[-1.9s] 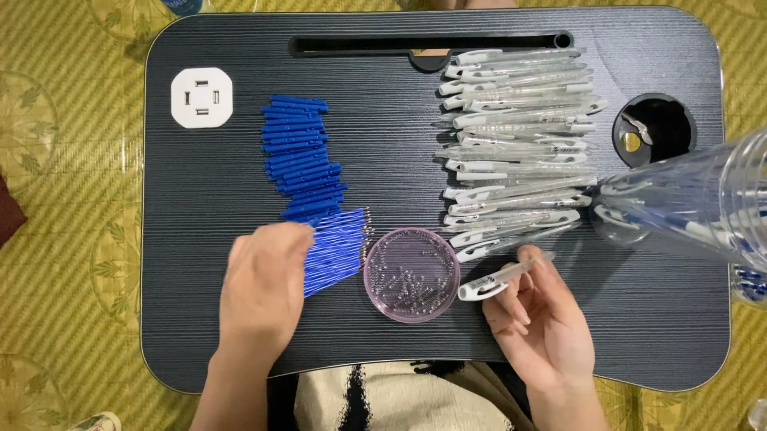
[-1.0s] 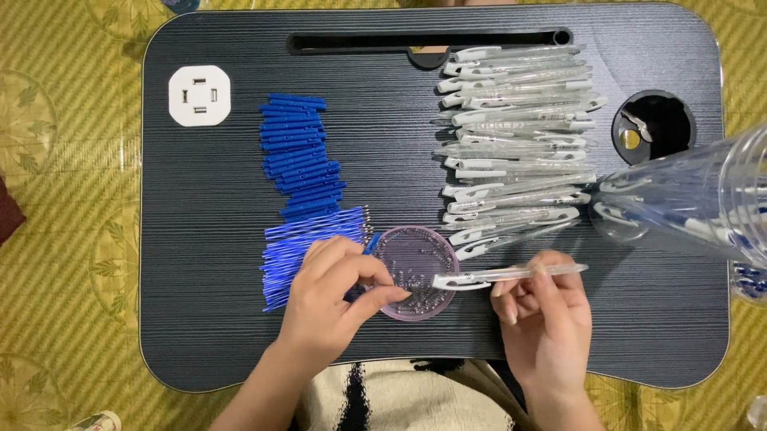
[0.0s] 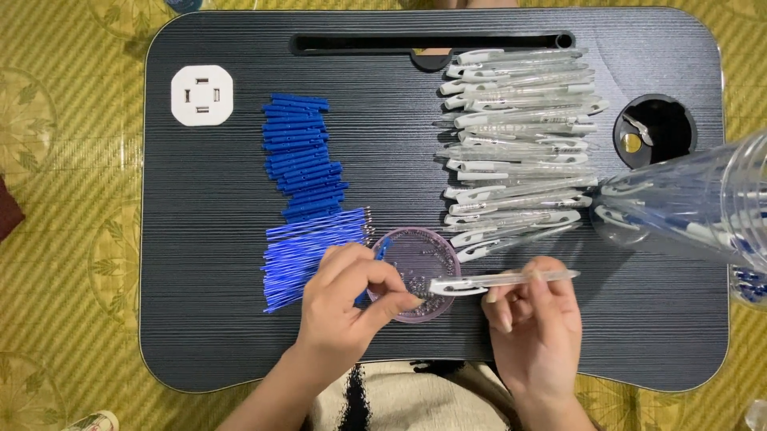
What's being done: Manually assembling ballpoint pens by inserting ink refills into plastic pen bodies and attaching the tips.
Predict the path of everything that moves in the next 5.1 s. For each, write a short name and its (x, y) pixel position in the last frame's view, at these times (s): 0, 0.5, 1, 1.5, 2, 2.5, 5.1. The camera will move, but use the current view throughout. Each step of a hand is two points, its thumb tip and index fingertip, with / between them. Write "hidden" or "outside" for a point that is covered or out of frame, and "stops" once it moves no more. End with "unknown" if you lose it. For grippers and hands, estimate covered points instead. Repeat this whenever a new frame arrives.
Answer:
clear pen barrel with white clip: (503, 281) (490, 287) (518, 278) (514, 266) (485, 282) (494, 275) hidden
blue plastic pen plunger: (379, 255) (380, 257) (248, 202) (238, 215) (311, 261) (369, 289) hidden
thin blue ink refill: hidden hidden (317, 219) (316, 230) (387, 288) (505, 274) hidden
left hand: (414, 298)/(401, 298) (422, 308)/(406, 295) (281, 236)/(273, 221) (267, 250)/(260, 243) (339, 292)/(333, 279) (366, 307)/(360, 286) (402, 334)/(410, 309)
right hand: (536, 277)/(530, 276) (523, 281)/(519, 281) (553, 267)/(546, 262) (551, 266)/(544, 263) (518, 280)/(511, 274) (538, 269)/(527, 274) (703, 310)/(688, 314)

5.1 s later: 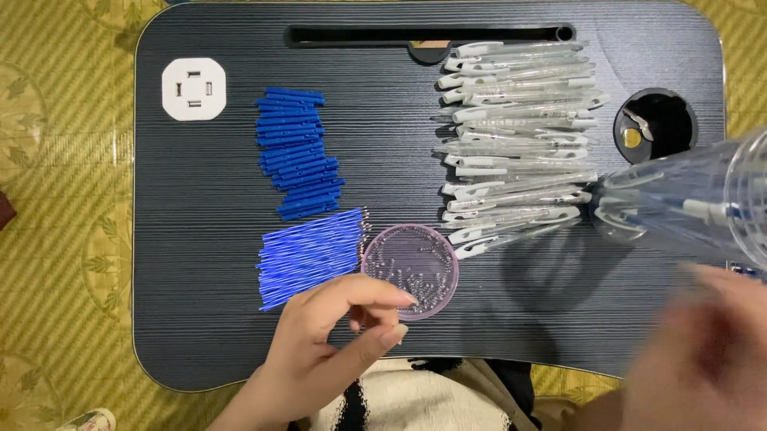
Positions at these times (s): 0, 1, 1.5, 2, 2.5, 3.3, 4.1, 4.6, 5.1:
clear pen barrel with white clip: (515, 237) (510, 282) (484, 287) (494, 295) (524, 295) (515, 271) (531, 299) (527, 298) (495, 287)
blue plastic pen plunger: hidden hidden hidden hidden hidden hidden (308, 212) (314, 221) (394, 287)
thin blue ink refill: hidden hidden hidden hidden (316, 226) (381, 276) (510, 287) (510, 289) hidden
left hand: (400, 333)/(408, 308) (401, 285)/(394, 284) (403, 288)/(393, 289) (329, 259)/(322, 241) (296, 241)/(289, 233) (330, 295)/(338, 278) (303, 235)/(288, 205) (300, 235)/(291, 224) (367, 298)/(366, 287)
right hand: (701, 309)/(686, 312) (482, 286)/(478, 270) (456, 296)/(445, 273) (487, 301)/(495, 281) (508, 297)/(525, 291) (498, 273)/(493, 260) (509, 294)/(529, 285) (500, 292)/(521, 284) (459, 284)/(461, 275)

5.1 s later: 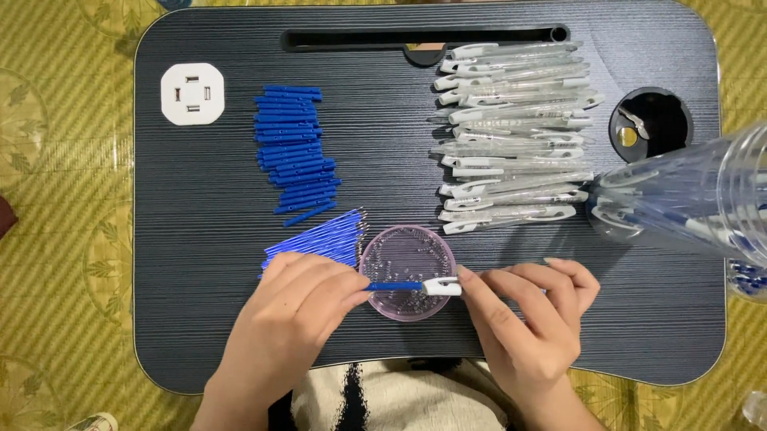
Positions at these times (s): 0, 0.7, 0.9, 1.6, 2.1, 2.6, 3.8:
clear pen barrel with white clip: (494, 285) (477, 339) (472, 324) (485, 314) hidden hidden hidden
clear pen barrel with white clip: (505, 221) (505, 221) (505, 221) (505, 221) (505, 221) (505, 221) (514, 238)
blue plastic pen plunger: (393, 286) (395, 337) (387, 325) (411, 318) hidden hidden hidden
left hand: (366, 297)/(365, 287) (386, 355)/(382, 346) (392, 346)/(377, 330) (421, 337)/(406, 322) (400, 359)/(403, 313) (400, 355)/(402, 314) (400, 266)/(412, 256)
right hand: (458, 282)/(460, 273) (438, 347)/(420, 320) (432, 324)/(429, 308) (438, 329)/(434, 304) (715, 285)/(695, 265) (663, 246)/(676, 250) (500, 268)/(500, 238)

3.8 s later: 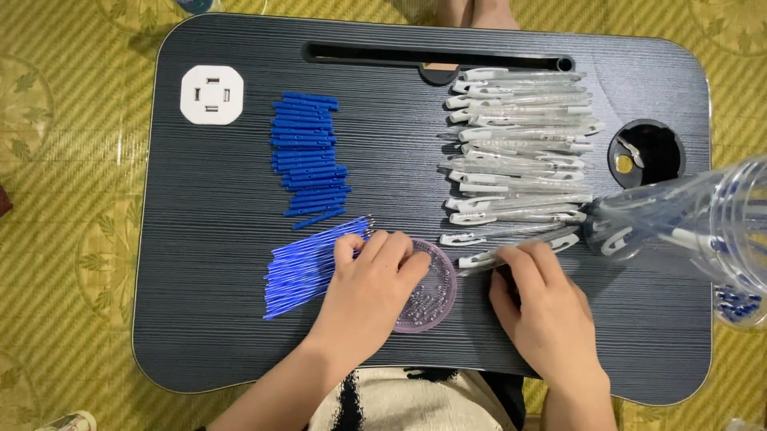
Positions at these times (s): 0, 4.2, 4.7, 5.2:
clear pen barrel with white clip: (515, 251) outside (557, 417) (516, 381)
left hand: (406, 274)/(418, 265) outside (415, 323)/(413, 299) (435, 304)/(437, 292)
right hand: (501, 280)/(502, 251) outside (532, 417)/outside (488, 405)/(492, 396)

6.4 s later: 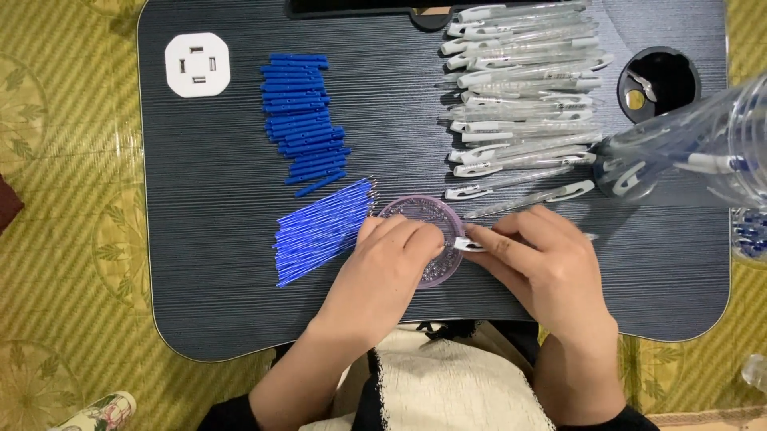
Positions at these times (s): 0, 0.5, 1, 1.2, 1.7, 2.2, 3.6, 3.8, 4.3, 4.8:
clear pen barrel with white clip: (525, 242) (512, 250) (504, 272) (508, 272) (503, 271) (499, 241) (501, 287) (490, 269) stops
blue plastic pen plunger: (320, 184) (320, 184) (320, 184) (320, 184) (320, 184) (320, 184) (312, 193) (334, 220) (330, 186) (359, 216)
thin blue ink refill: hidden hidden hidden hidden (320, 219) (358, 251) hidden hidden hidden hidden
left hand: (433, 263)/(436, 255) (448, 263)/(444, 257) (446, 286)/(444, 253) (414, 262)/(413, 235) (322, 229)/(310, 216) (347, 258)/(348, 253) (287, 210)/(283, 200) (285, 214)/(285, 200) (320, 207)/(319, 190) (332, 200)/(345, 169)
right hand: (470, 252)/(469, 229) (459, 271)/(462, 245) (457, 285)/(456, 256) (459, 282)/(460, 252) (463, 277)/(462, 246) (446, 251)/(448, 225) (467, 283)/(480, 260) (453, 269)/(461, 245) (445, 270)/(452, 245) (444, 271)/(453, 248)

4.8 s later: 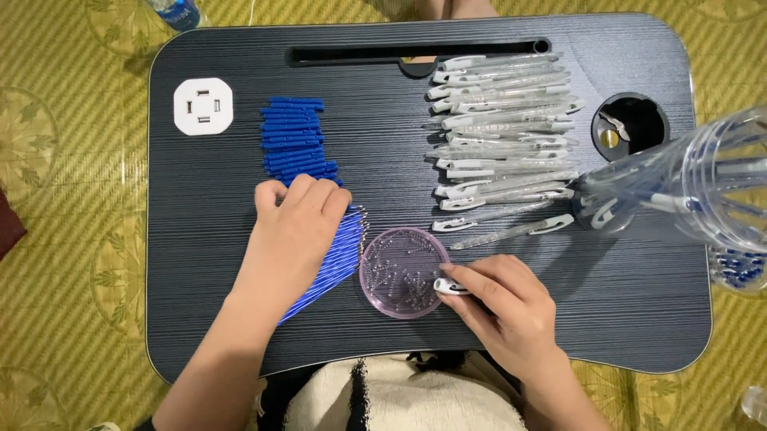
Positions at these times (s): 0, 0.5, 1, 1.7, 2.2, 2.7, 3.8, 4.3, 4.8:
clear pen barrel with white clip: (479, 292) (472, 299) (471, 304) (464, 327) (459, 364) (503, 341) hidden hidden hidden
clear pen barrel with white clip: (512, 233) (512, 233) (512, 233) (512, 233) (512, 233) (512, 233) (512, 233) (533, 270) (540, 254)
blue plastic pen plunger: (357, 239) (392, 278) (406, 283) (419, 304) (457, 312) (492, 319) hidden hidden hidden
left hand: (333, 223)/(346, 194) (379, 283)/(361, 258) (397, 290)/(382, 283) (425, 312)/(410, 311) (438, 358)/(441, 349) (281, 223)/(280, 209) (282, 227)/(278, 221) (312, 237)/(305, 219) (407, 252)/(406, 247)
right hand: (439, 291)/(447, 268) (430, 296)/(436, 264) (429, 299)/(431, 268) (426, 319)/(429, 291) (447, 356)/(424, 361) (498, 331)/(479, 306) (697, 286)/outside (520, 260)/(530, 249) (560, 257)/(567, 249)

